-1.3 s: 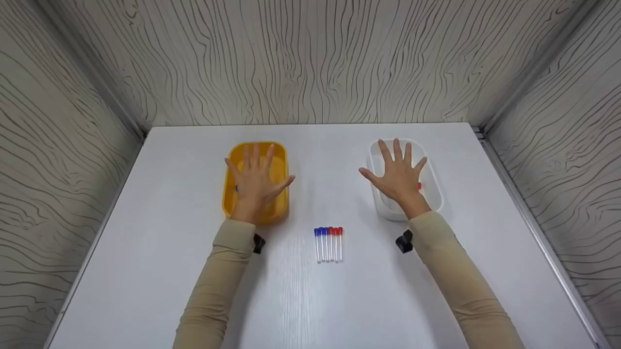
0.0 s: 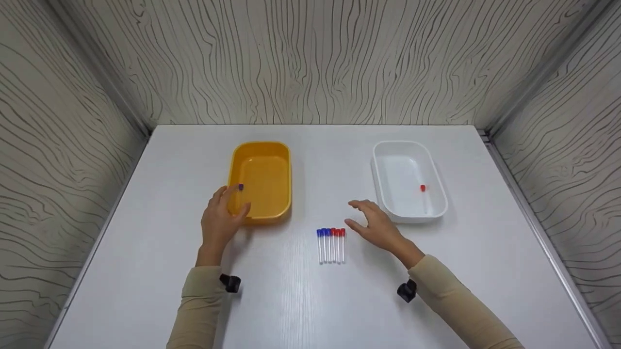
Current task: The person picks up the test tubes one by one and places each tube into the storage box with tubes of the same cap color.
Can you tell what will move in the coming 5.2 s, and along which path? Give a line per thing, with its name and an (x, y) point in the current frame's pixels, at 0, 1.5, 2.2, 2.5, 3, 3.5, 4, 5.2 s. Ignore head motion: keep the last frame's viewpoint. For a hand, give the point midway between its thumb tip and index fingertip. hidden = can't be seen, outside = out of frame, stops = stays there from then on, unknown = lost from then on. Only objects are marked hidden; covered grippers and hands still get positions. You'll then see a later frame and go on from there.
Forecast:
blue-capped test tube: (329, 245) (328, 246) (319, 226) (310, 216) (299, 201) (287, 198) (290, 198) (256, 209)
right hand: (354, 221) (335, 254) (323, 234) (315, 223) (304, 208) (292, 205) (295, 205) (317, 229)

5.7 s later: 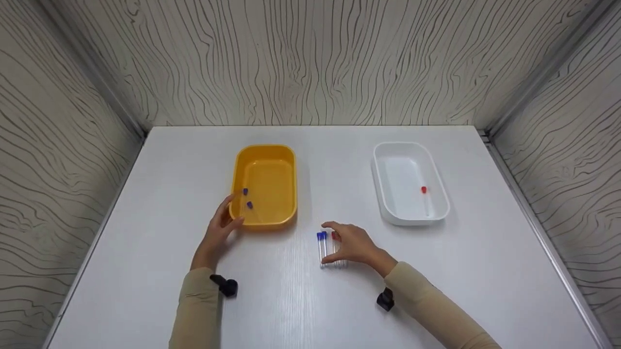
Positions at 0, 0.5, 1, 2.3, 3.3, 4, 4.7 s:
blue-capped test tube: (325, 248) (325, 249) (323, 250) (324, 248) (301, 213) (289, 203) (290, 201)
right hand: (329, 253) (331, 258) (331, 259) (329, 258) (307, 221) (295, 210) (296, 207)

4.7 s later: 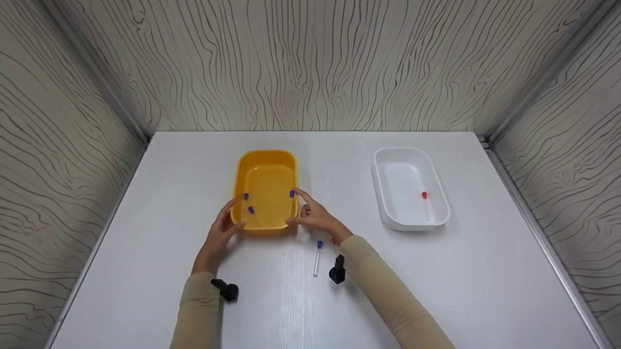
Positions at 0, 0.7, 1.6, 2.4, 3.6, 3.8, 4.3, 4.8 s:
blue-capped test tube: (291, 206) (256, 210) stops
blue-capped test tube: (317, 258) (317, 258) (317, 258) (317, 258) (317, 258) (316, 257) (315, 254) (314, 245)
right hand: (296, 212) (299, 215) (313, 230) (321, 256) (322, 268) (322, 266) (321, 264) (320, 253)

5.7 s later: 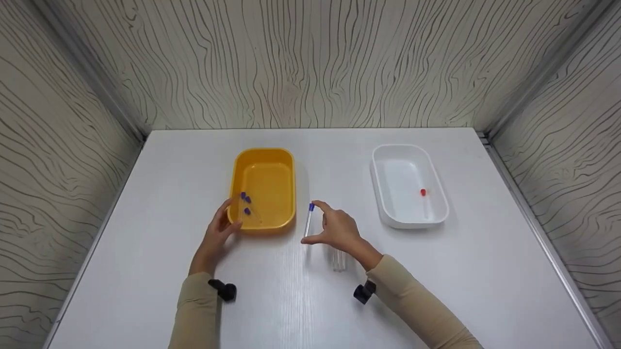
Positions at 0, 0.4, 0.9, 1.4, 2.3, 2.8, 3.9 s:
blue-capped test tube: (309, 221) (306, 217) (300, 212) (296, 206) (291, 202) (288, 201) (256, 207)
right hand: (314, 230) (312, 226) (306, 220) (302, 213) (296, 210) (294, 209) (300, 211)

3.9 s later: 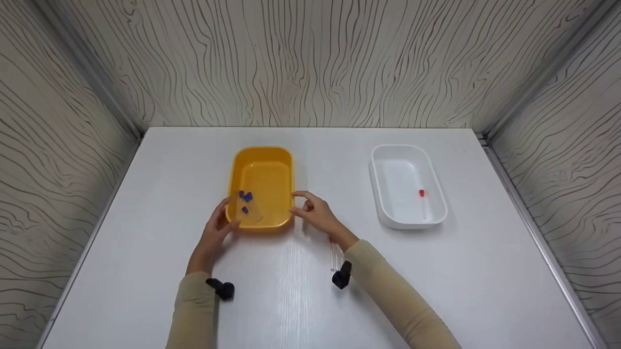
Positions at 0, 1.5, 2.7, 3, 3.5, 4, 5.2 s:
white storage box: (408, 186) (408, 186) (408, 186) (408, 186) (408, 186) (399, 188) (393, 188)
left hand: (243, 215) (240, 214) (237, 225) (248, 228) (278, 240) (315, 253) (341, 260)
right hand: (298, 210) (375, 220) (444, 221) (447, 219) (444, 218) (433, 218) (428, 216)

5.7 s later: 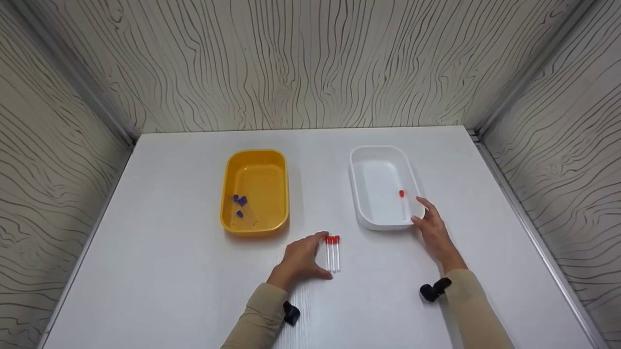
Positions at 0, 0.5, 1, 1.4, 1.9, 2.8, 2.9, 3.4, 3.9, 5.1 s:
red-capped test tube: (328, 254) (328, 254) (326, 251) (328, 242) (345, 227) (364, 205) (366, 204) (364, 200) (390, 197) (390, 197)
left hand: (338, 262) (336, 262) (336, 259) (339, 251) (355, 235) (374, 214) (375, 212) (374, 209) (372, 209) (370, 217)

